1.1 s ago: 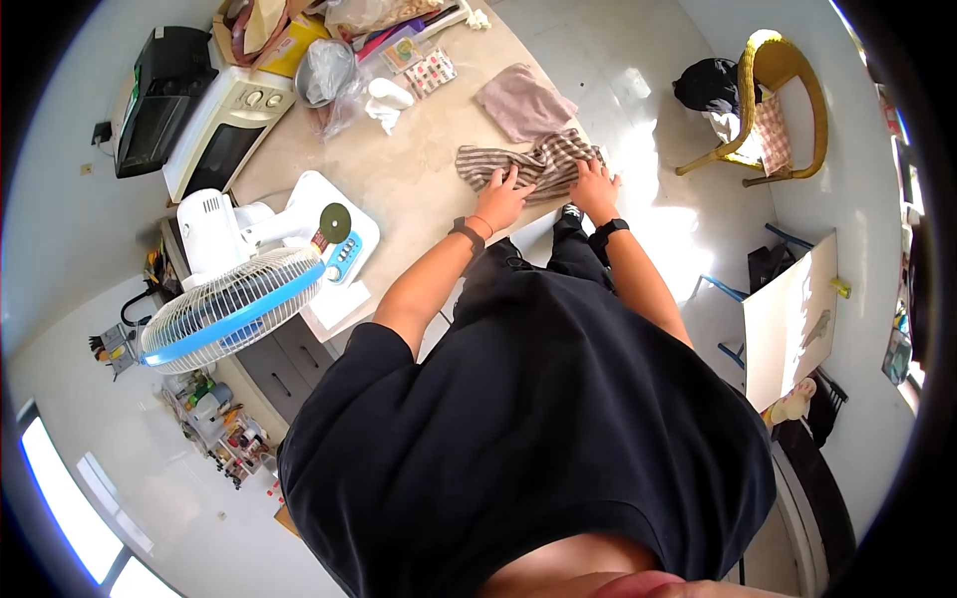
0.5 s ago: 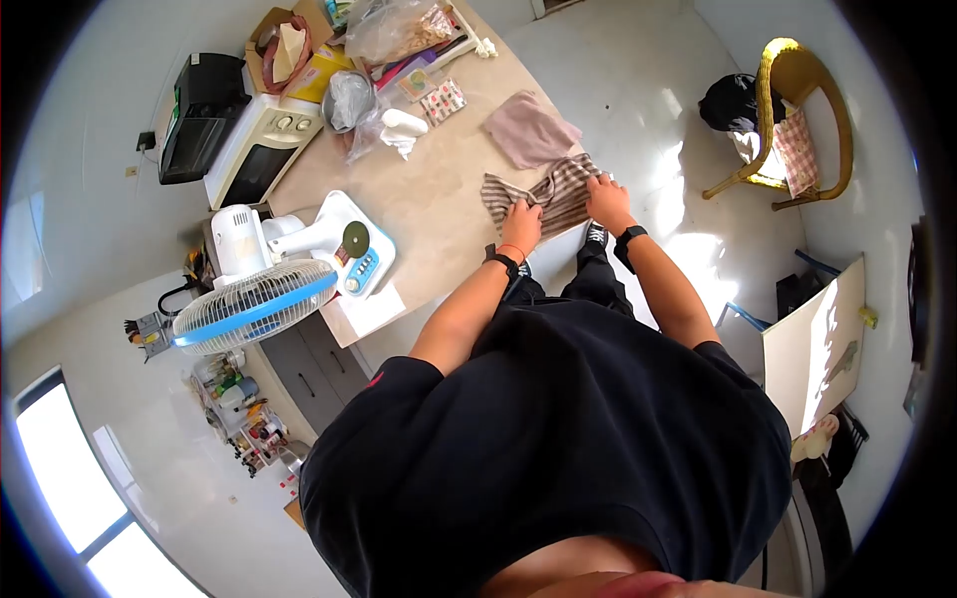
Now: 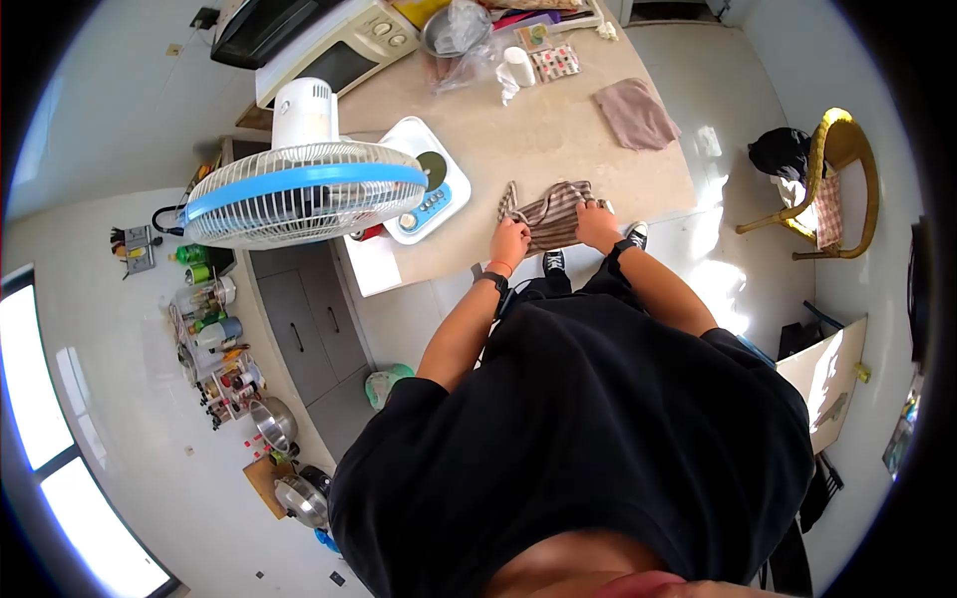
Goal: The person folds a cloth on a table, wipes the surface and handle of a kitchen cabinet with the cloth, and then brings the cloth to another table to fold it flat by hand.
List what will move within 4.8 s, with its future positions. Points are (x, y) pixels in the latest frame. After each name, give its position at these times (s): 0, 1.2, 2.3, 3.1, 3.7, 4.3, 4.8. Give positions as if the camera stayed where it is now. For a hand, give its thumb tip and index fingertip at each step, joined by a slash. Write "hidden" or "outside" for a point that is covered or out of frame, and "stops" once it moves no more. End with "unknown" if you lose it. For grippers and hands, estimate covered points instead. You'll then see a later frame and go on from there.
brown and white striped cloth: (550, 215) (618, 200) (535, 211) (522, 163) (540, 197) (527, 135) (539, 151)
left hand: (528, 238)/(527, 236) (599, 212)/(597, 210) (519, 237)/(514, 214) (518, 198)/(507, 176) (525, 234)/(529, 227) (522, 158)/(524, 150) (529, 190)/(529, 186)
right hand: (582, 225)/(583, 210) (653, 214)/(656, 203) (572, 235)/(557, 208) (559, 181)/(547, 154) (565, 230)/(558, 198) (544, 169)/(535, 144) (566, 184)/(555, 152)

